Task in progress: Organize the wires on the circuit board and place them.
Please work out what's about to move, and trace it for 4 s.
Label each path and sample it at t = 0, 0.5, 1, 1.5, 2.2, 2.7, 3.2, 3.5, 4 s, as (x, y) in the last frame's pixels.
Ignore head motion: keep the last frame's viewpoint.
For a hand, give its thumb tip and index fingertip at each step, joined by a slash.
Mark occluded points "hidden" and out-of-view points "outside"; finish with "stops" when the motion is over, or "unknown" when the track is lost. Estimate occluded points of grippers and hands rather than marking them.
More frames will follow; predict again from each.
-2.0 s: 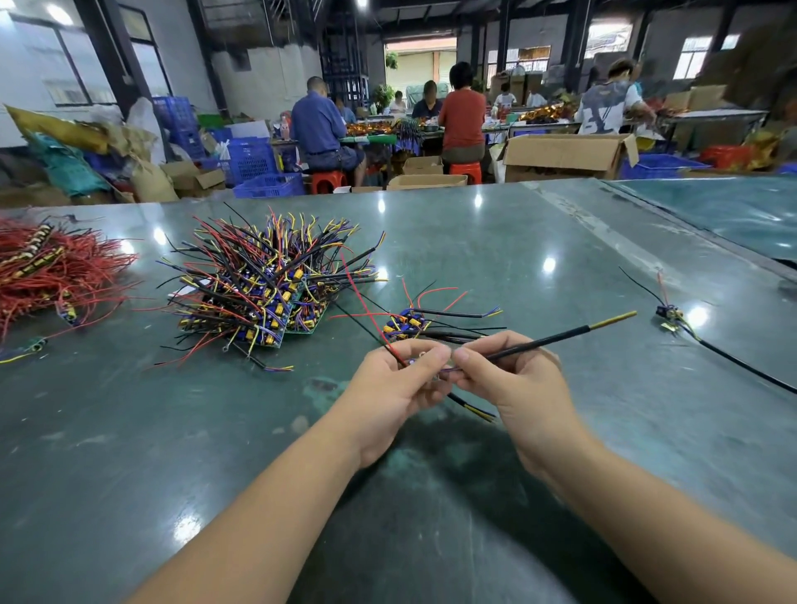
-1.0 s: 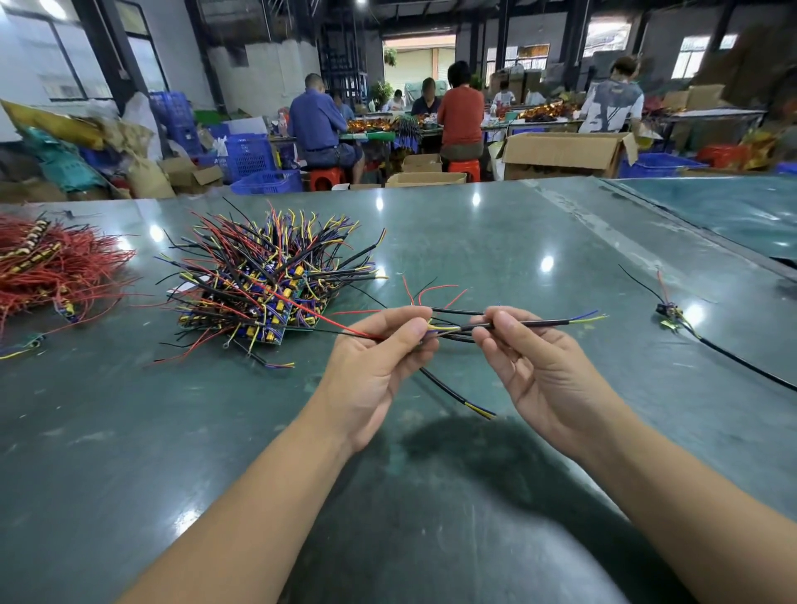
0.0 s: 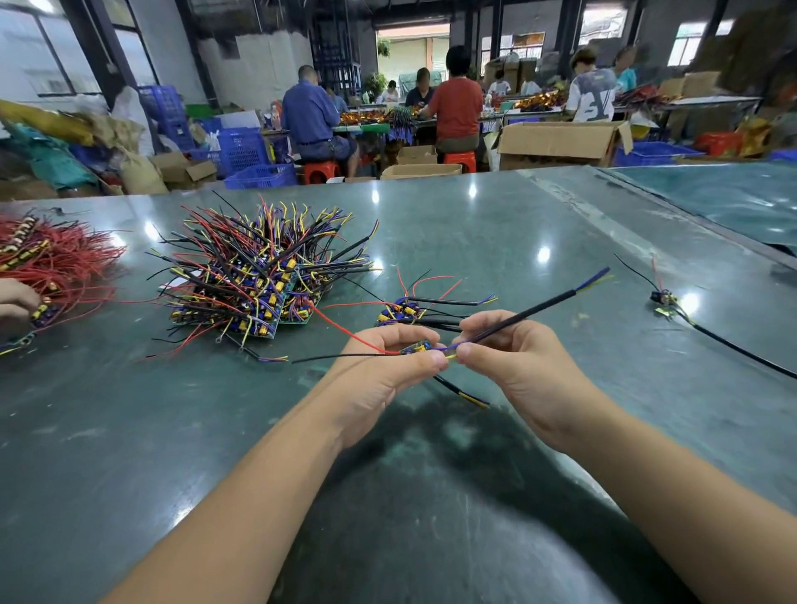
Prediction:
small circuit board with wires: (418, 350) (416, 351) (410, 341) (402, 329) (412, 343) (432, 343) (488, 305) (650, 298) (652, 299)
left hand: (443, 361)/(439, 339) (440, 361)/(438, 344) (426, 353)/(425, 334) (421, 336)/(418, 319) (437, 353)/(437, 337) (368, 291)/(420, 317) (358, 294)/(391, 321) (377, 306)/(398, 312) (378, 327)/(390, 320)
right hand: (456, 350)/(461, 330) (452, 350)/(457, 335) (512, 293)/(501, 298) (563, 284)/(546, 289) (443, 350)/(445, 365) (462, 349)/(482, 375) (517, 317)/(532, 346) (657, 319)/(647, 313) (588, 313)/(577, 293)

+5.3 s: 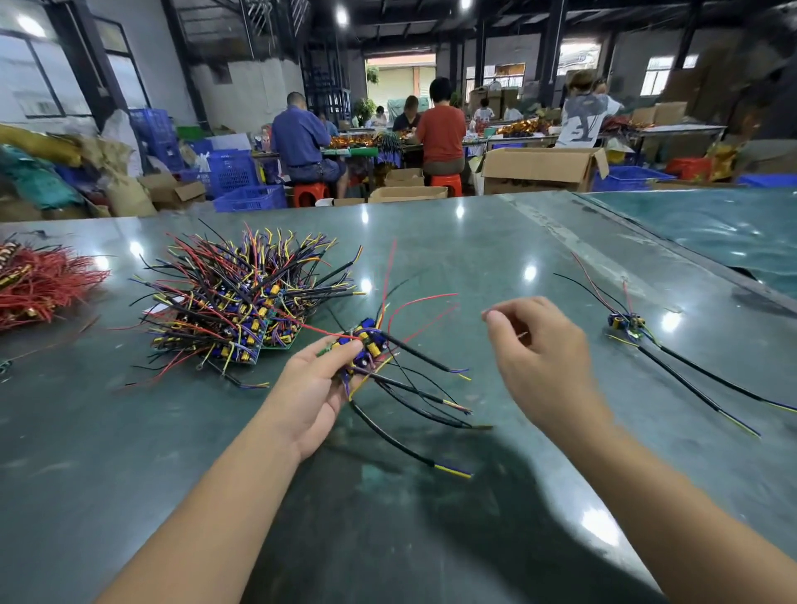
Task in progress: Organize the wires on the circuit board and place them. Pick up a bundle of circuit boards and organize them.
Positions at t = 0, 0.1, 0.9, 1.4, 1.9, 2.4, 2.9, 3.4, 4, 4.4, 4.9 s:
bundle of joined circuit boards with wires: (362, 345) (375, 348) (417, 389) (417, 393) (414, 399) (413, 399) (364, 355) (326, 336) stops
small circuit board with wires: hidden hidden hidden hidden hidden hidden (456, 372) (457, 375) (417, 407) (410, 410) (340, 337)
small circuit board with wires: hidden hidden hidden hidden hidden hidden (470, 361) (468, 364) (434, 406) (427, 411) (446, 389)
left hand: (360, 346)/(362, 341) (373, 345)/(380, 339) (412, 373)/(427, 376) (410, 378)/(431, 381) (403, 384)/(426, 383) (410, 388)/(431, 382) (370, 337)/(379, 336) (343, 348)/(337, 327) (426, 402)/(429, 388) (422, 403)/(427, 401) (332, 325)/(340, 328)
right hand: (491, 313)/(483, 331) (494, 334)/(480, 321) (439, 388)/(421, 383) (445, 397)/(423, 393) (446, 405)/(419, 398) (433, 400)/(430, 398) (458, 356)/(446, 361) (449, 357)/(448, 367) (420, 413)/(420, 409) (417, 418)/(424, 423) (437, 377)/(435, 381)

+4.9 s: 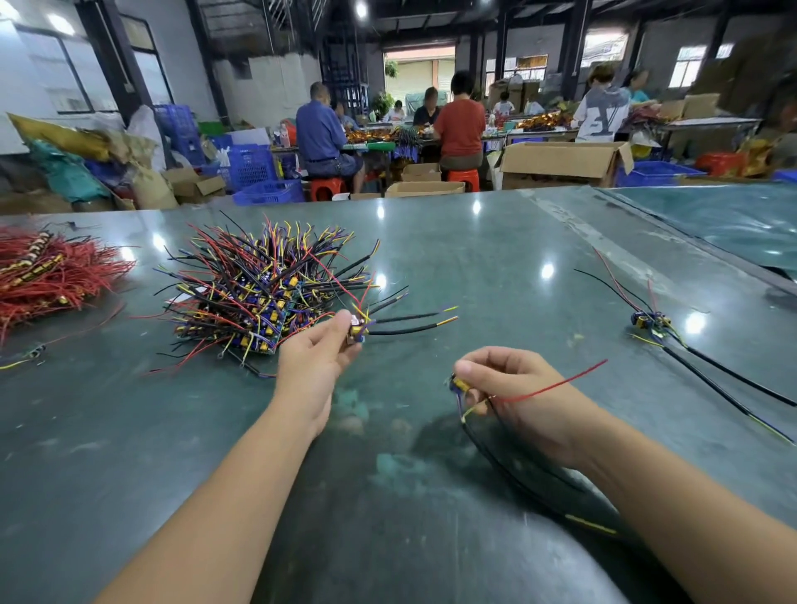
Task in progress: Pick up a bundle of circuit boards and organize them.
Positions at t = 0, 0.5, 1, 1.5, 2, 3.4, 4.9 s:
small circuit board with wires: (462, 384) (454, 378) (374, 344) (424, 370) (421, 373) (430, 389) (430, 380)
left hand: (348, 317)/(357, 320) (445, 383)/(456, 359) (382, 348)/(384, 332) (429, 355)/(425, 348) (428, 357)/(416, 362) (426, 358)/(449, 373) (325, 305)/(365, 315)
right hand: (453, 371)/(451, 375) (462, 377)/(436, 357) (484, 361)/(464, 349) (427, 363)/(414, 378) (426, 383)/(414, 399) (434, 396)/(424, 404) (435, 377)/(429, 384)

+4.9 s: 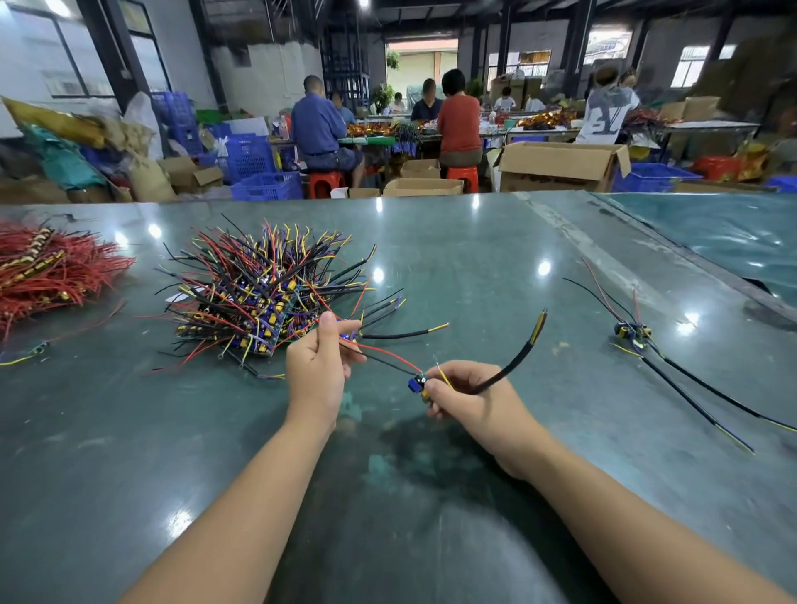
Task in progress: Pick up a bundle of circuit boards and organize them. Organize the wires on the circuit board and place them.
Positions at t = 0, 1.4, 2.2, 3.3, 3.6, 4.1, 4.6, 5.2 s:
small circuit board with wires: (421, 386) (413, 410) (409, 372) (416, 361) (428, 363) (427, 366) (423, 360) (422, 358)
left hand: (323, 312)/(360, 323) (328, 329)/(357, 337) (416, 355)/(420, 360) (410, 347)/(419, 349) (433, 366)/(436, 355) (434, 371)/(440, 358) (428, 364)/(436, 348) (418, 355)/(426, 345)
right hand: (425, 383)/(420, 391) (420, 413)/(409, 414) (456, 361)/(439, 377) (450, 367)/(451, 371) (459, 368)/(463, 370) (466, 368)/(465, 365) (463, 387)/(456, 384) (470, 372)/(464, 360)

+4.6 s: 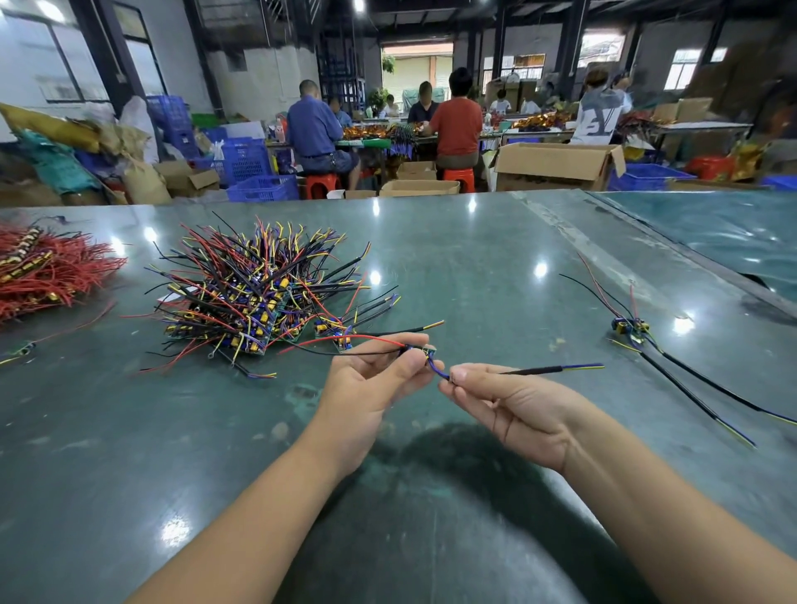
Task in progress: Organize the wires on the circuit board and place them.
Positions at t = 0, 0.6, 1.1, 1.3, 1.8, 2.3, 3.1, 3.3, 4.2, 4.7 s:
small circuit board with wires: (417, 354) (417, 352) (405, 370) (407, 377) (391, 350) (401, 349) (396, 363) (400, 359) (387, 356) (403, 356)
left hand: (422, 357)/(431, 341) (412, 349)/(421, 338) (408, 353)/(419, 364) (413, 366)/(415, 367) (418, 359)/(401, 341) (426, 354)/(418, 344) (418, 369)/(408, 359) (422, 365)/(410, 354) (409, 364)/(399, 350) (433, 370)/(419, 351)
right hand: (458, 381)/(452, 378) (466, 366)/(459, 353) (459, 385)/(451, 394) (463, 385)/(462, 396) (453, 355)/(453, 345) (459, 353)/(451, 359) (443, 368)/(436, 360) (444, 369)/(440, 357) (430, 372)/(426, 363) (439, 370)/(444, 363)

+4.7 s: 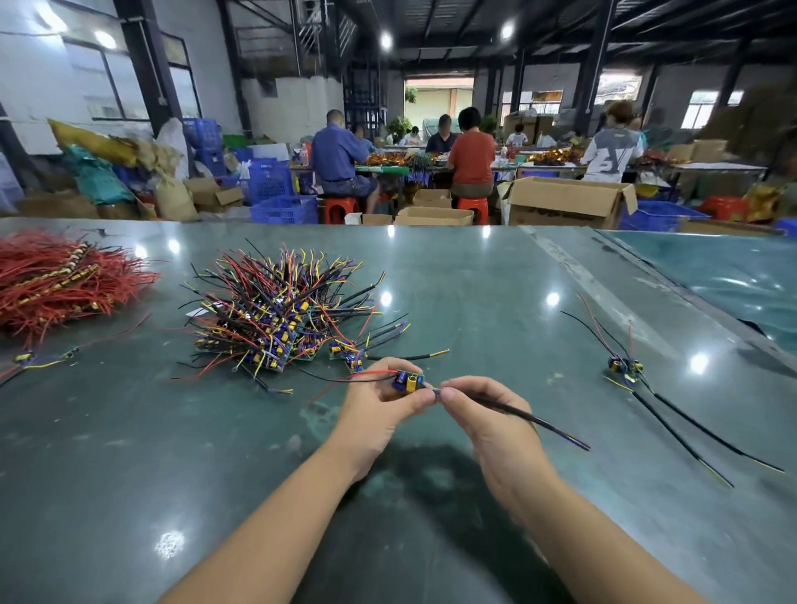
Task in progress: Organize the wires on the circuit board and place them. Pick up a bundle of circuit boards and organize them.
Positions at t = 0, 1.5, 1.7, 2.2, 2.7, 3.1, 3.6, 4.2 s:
small circuit board with wires: (408, 382) (394, 380) (388, 377) (385, 382) (378, 378) (377, 374) (384, 375) (396, 379)
left hand: (435, 397)/(423, 378) (414, 380)/(414, 378) (408, 374)/(413, 379) (403, 377)/(406, 379) (395, 374)/(396, 375) (396, 370)/(397, 370) (402, 371)/(403, 370) (417, 376)/(423, 380)
right hand: (440, 397)/(445, 391) (441, 393)/(443, 395) (439, 398)/(437, 391) (460, 373)/(455, 365) (494, 359)/(474, 349) (513, 362)/(488, 356) (485, 356)/(471, 351) (449, 390)/(438, 377)

